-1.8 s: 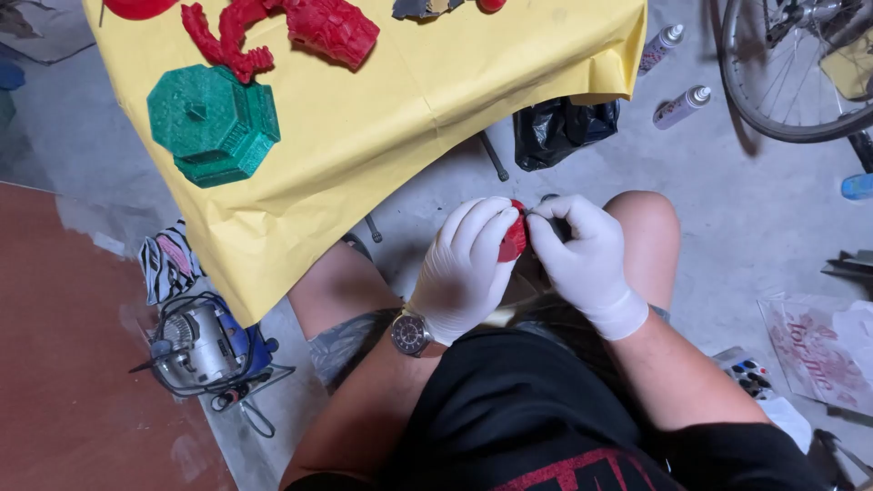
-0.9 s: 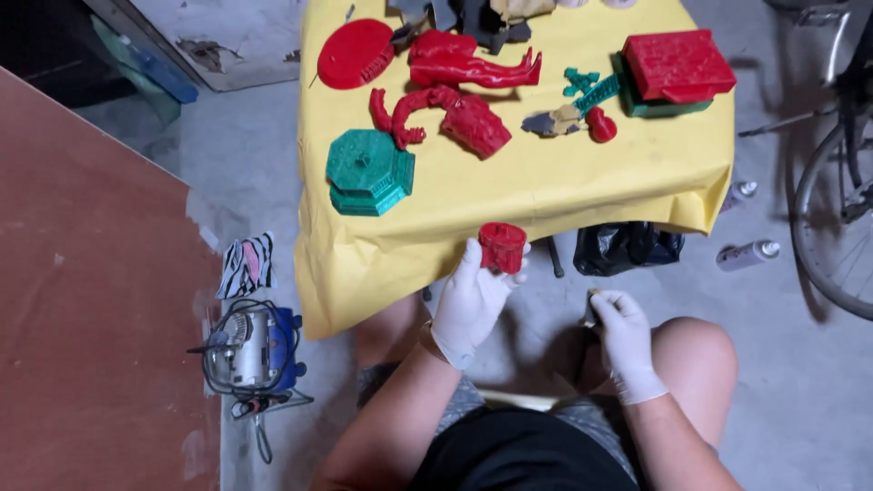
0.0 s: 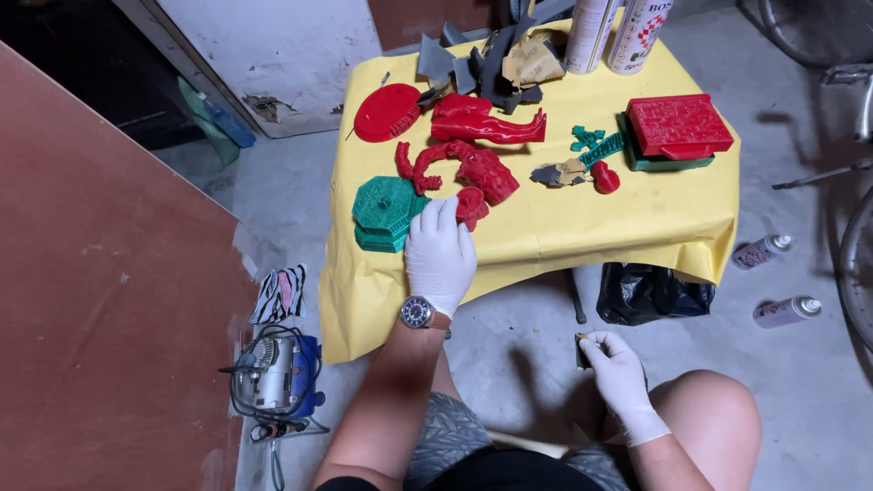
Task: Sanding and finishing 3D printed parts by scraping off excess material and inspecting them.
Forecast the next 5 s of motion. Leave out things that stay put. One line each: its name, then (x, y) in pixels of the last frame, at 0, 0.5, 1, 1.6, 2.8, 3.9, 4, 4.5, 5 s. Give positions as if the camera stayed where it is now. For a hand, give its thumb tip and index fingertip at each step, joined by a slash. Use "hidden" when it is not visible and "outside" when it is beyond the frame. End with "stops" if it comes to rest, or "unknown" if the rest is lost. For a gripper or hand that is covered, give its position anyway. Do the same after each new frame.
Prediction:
small folded sandpaper piece: (582, 351) (586, 349) (582, 348) (609, 352) (589, 340) (593, 343) (605, 337) (586, 348) (589, 346)
red printed figure arm, bent: (423, 162) (424, 169) (425, 176) (521, 291) (572, 353) (571, 370) (569, 372) (560, 369) (560, 375)
left hand: (462, 229)/(455, 199) (436, 151)/(422, 151) (420, 145)/(414, 146) (530, 289)/(521, 276) (570, 353)/(578, 360) (573, 358)/(581, 371) (572, 358)/(587, 374) (563, 346)/(576, 366) (565, 346)/(565, 372)
right hand: (585, 342)/(584, 352) (587, 340)/(587, 352) (582, 340)/(583, 350) (619, 339)/(612, 340) (585, 335)/(589, 334) (582, 337)/(585, 340) (592, 330)/(595, 336) (581, 334)/(584, 337) (573, 336)/(577, 342)

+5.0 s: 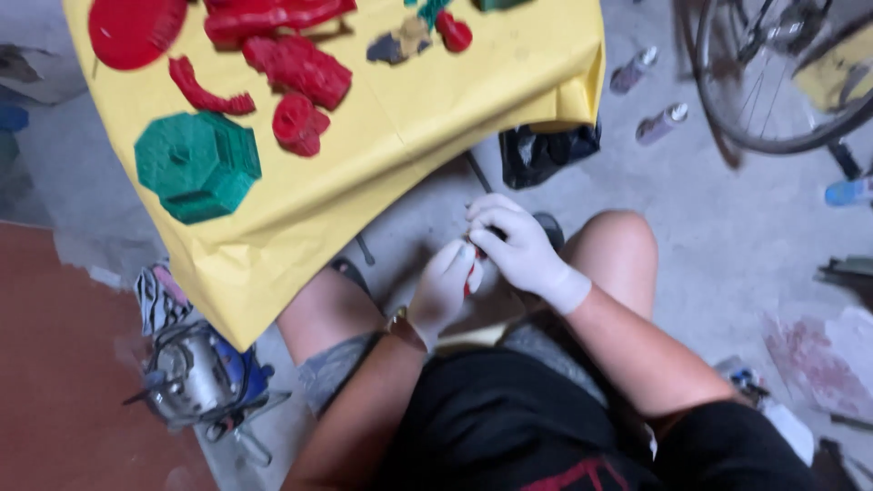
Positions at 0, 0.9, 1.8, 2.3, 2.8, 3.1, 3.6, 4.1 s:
small folded sandpaper piece: (488, 235) (490, 237) (485, 231) (492, 230) (503, 224) (495, 233) (488, 214) (501, 207)
red printed figure arm, bent: (471, 273) (466, 278) (466, 275) (467, 272) (464, 270) (459, 266) (457, 263) (420, 102)
left hand: (467, 241)/(475, 268) (470, 240)/(477, 260) (473, 242)/(480, 255) (469, 245)/(480, 265) (470, 249)/(476, 261) (470, 246)/(464, 265) (469, 245)/(465, 263) (422, 124)/(406, 116)
right hand: (470, 231)/(475, 235) (470, 233)/(475, 238) (479, 231)/(483, 234) (486, 218)/(489, 223) (501, 203)/(493, 203) (489, 207)/(486, 211) (484, 201)/(479, 204) (506, 193)/(501, 196)

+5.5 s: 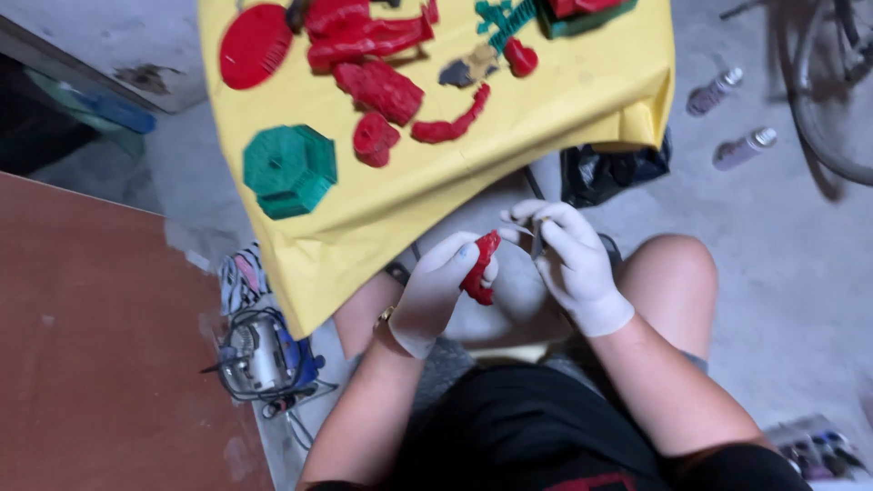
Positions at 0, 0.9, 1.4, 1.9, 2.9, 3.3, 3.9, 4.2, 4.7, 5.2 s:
small folded sandpaper piece: (537, 240) (527, 261) (540, 247) (541, 253) (544, 247) (544, 240) (534, 245) (522, 242) (538, 229) (545, 208)
red printed figure arm, curved: (479, 267) (505, 287) (520, 279) (507, 277) (530, 284) (510, 272) (500, 270) (497, 279) (498, 269) (495, 257)
left hand: (474, 247)/(497, 247) (520, 283)/(513, 279) (521, 284)/(508, 286) (515, 282)/(509, 272) (520, 299)/(517, 285) (519, 278)/(516, 266) (507, 267)/(512, 271) (507, 256)/(509, 269) (498, 258)/(505, 269) (493, 247)/(500, 260)
right hand: (544, 222)/(536, 222) (517, 245)/(520, 248) (534, 228)/(538, 236) (537, 235)/(537, 242) (528, 228)/(528, 228) (535, 223)/(535, 227) (534, 221)/(534, 228) (524, 225)/(525, 234) (545, 206)/(542, 215) (550, 186)/(542, 192)

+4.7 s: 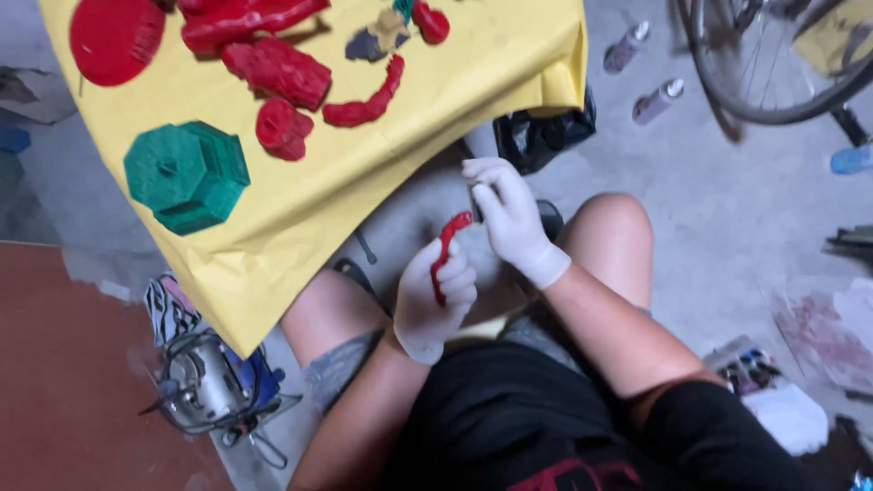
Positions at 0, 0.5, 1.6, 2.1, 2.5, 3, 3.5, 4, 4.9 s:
small folded sandpaper piece: (476, 207) (479, 185) (500, 199) (495, 201) (489, 202) (481, 206) (477, 209) (474, 211) (475, 196)
red printed figure arm, curved: (443, 254) (437, 242) (336, 208) (191, 146) (211, 85) (233, 109) stops
red printed figure head: (239, 57) (239, 57) (239, 57) (239, 57) (239, 57) hidden hidden hidden (438, 190)
left hand: (442, 243)/(450, 253) (434, 232)/(442, 245) (333, 199)/(355, 179) (217, 134)/(170, 112) (248, 86)/(226, 98) (241, 43)/(223, 63) (194, 24)/outside (250, 91)/(224, 27) (442, 203)/(432, 166)
right hand: (480, 183)/(478, 192) (481, 162)/(474, 169) (499, 182)/(498, 186) (493, 186)/(489, 191) (491, 186)/(488, 189) (480, 190)/(477, 197) (474, 193)/(472, 200) (470, 196)/(471, 202) (476, 175)/(484, 173)

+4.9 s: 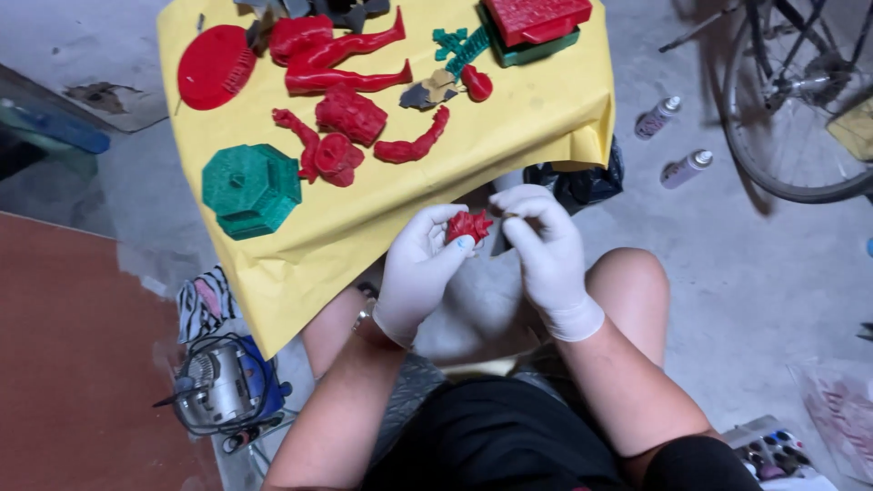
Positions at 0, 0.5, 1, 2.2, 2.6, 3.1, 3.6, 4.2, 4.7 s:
small folded sandpaper piece: (501, 236) (500, 244) (508, 253) (534, 280) (540, 268) (523, 273) (520, 276) (518, 257) (533, 259)
red printed figure head: (468, 228) (475, 248) (481, 250) (496, 276) (490, 262) (495, 271) (498, 275) (496, 259) (504, 257)
left hand: (470, 239)/(464, 206) (483, 253)/(475, 228) (496, 260)/(490, 233) (497, 283)/(500, 241) (487, 271)/(494, 236) (492, 267)/(501, 258) (499, 269)/(504, 266) (494, 264)/(498, 264) (505, 258)/(505, 253)
right hand: (504, 218)/(511, 217) (496, 222)/(503, 234) (493, 241)/(499, 247) (528, 270)/(527, 264) (537, 253)/(537, 243) (517, 260)/(521, 255) (515, 267)/(516, 268) (519, 248)/(522, 247) (538, 247)/(541, 245)

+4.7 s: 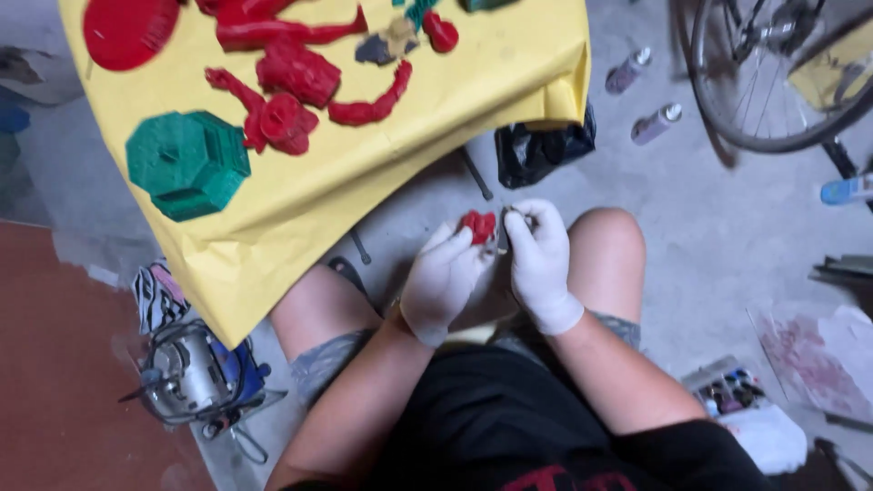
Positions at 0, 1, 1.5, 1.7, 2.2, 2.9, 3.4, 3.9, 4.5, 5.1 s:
small folded sandpaper piece: (507, 228) (530, 269) (529, 284) (522, 285) (522, 270) stops
red printed figure head: (477, 228) (481, 254) (480, 256) (481, 259) (482, 258) (481, 256) (485, 259) stops
left hand: (479, 229)/(479, 224) (483, 256)/(482, 223) (481, 253)/(485, 230) (481, 255)/(484, 235) (483, 256)/(486, 236) (483, 258)/(484, 234) stops
right hand: (512, 215)/(516, 213) (518, 254)/(529, 243) (515, 261)/(521, 254) (515, 261)/(523, 256) (513, 262)/(522, 255) (510, 262)/(519, 257) (510, 266)/(515, 260) stops

